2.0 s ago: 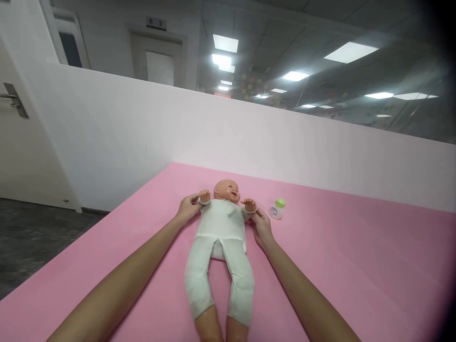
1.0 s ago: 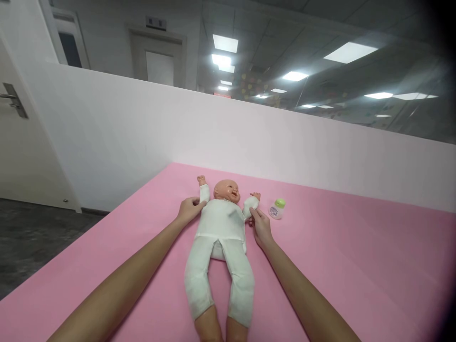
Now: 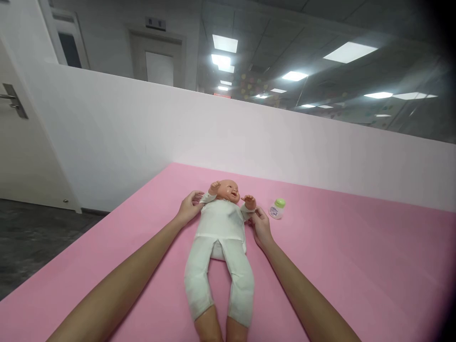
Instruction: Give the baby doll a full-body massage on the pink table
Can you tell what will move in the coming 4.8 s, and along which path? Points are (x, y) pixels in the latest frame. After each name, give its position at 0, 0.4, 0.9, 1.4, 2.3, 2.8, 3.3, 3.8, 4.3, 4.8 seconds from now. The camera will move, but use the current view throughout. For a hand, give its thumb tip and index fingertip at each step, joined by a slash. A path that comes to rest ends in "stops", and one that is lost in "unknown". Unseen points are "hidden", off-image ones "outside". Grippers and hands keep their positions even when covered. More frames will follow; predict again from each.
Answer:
left hand: (205, 203)/(205, 195) (206, 202)/(201, 197) (206, 202)/(204, 200) (206, 202)/(204, 206) (202, 205)/(205, 200) (205, 202)/(204, 198) unknown

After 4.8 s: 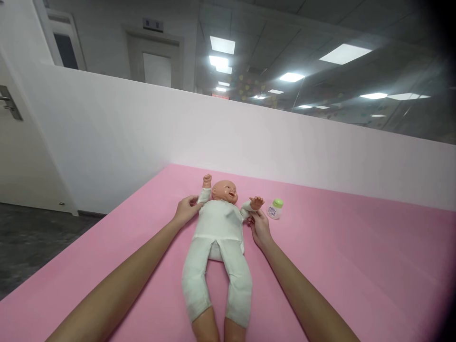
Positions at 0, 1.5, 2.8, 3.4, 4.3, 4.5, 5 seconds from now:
left hand: (204, 203)/(204, 200) (202, 206)/(203, 202) (205, 202)/(195, 210) (203, 204)/(206, 201) (205, 201)/(204, 202) (205, 201)/(201, 206) (203, 202)/(192, 210)
right hand: (249, 210)/(249, 206) (248, 209)/(250, 211) (249, 207)/(252, 219) (247, 213)/(247, 210) (249, 210)/(251, 217) stops

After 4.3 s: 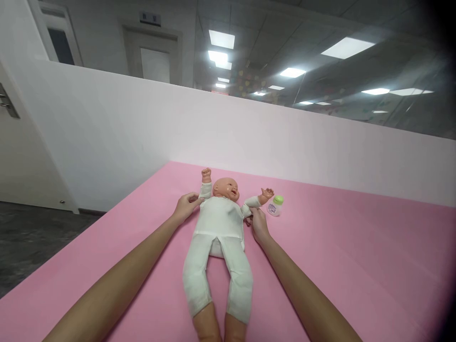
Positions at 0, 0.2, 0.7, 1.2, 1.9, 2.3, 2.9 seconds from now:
left hand: (205, 199)/(204, 200) (205, 198)/(201, 204) (203, 199)/(192, 207) (203, 200)/(197, 202) (204, 200)/(200, 208) (204, 202)/(205, 199) (205, 200)/(204, 196)
right hand: (249, 207)/(251, 214) (248, 206)/(250, 214) (248, 204)/(250, 214) (249, 205)/(252, 207) (248, 204)/(247, 211) (247, 209)/(248, 206) (246, 210)/(244, 204)

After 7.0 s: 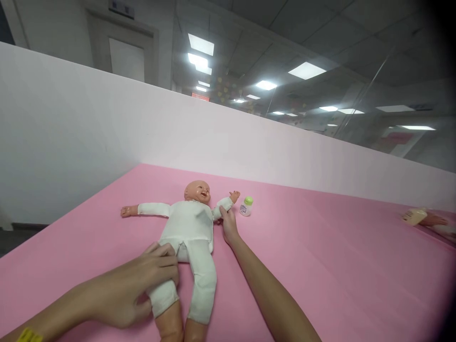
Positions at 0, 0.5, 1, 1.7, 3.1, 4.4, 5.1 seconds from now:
right hand: (221, 205)/(220, 208) (224, 204)/(220, 208) (222, 205)/(221, 209) (222, 205)/(222, 210) (227, 211)/(227, 212) (212, 223)/(213, 211) (219, 216)/(218, 213)

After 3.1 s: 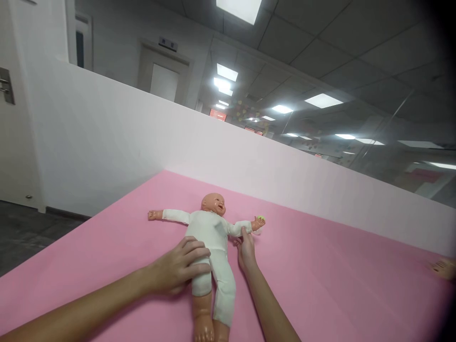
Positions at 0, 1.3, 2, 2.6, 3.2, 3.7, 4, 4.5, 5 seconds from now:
left hand: (196, 269)/(210, 270) (200, 241)/(213, 231) (196, 260)/(208, 253) (196, 251)/(212, 244) (194, 252)/(207, 250) (196, 248)/(213, 240) (193, 252)/(205, 251) (198, 246)/(210, 238) (197, 251)/(209, 247)
right hand: (242, 225)/(240, 226) (228, 233)/(229, 222) (234, 228)/(233, 225) (228, 239)/(223, 226) (229, 231)/(229, 226) (227, 234)/(225, 225) (230, 230)/(230, 224) (225, 238)/(222, 228) (231, 230)/(233, 220)

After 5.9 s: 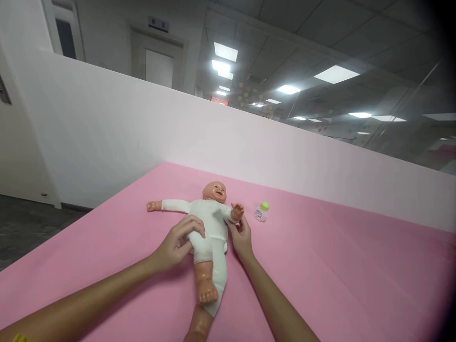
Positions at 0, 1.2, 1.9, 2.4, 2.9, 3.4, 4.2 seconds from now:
left hand: (196, 238)/(203, 239) (186, 244)/(204, 248) (193, 239)/(207, 231) (194, 240)/(208, 232) (193, 238)/(203, 236) (196, 240)/(203, 232) (189, 242)/(205, 237)
right hand: (230, 219)/(231, 210) (237, 217)/(237, 213) (230, 220)/(230, 212) (227, 225)/(225, 216) (232, 218)/(231, 213) (226, 227)/(222, 217) (228, 222)/(228, 215)

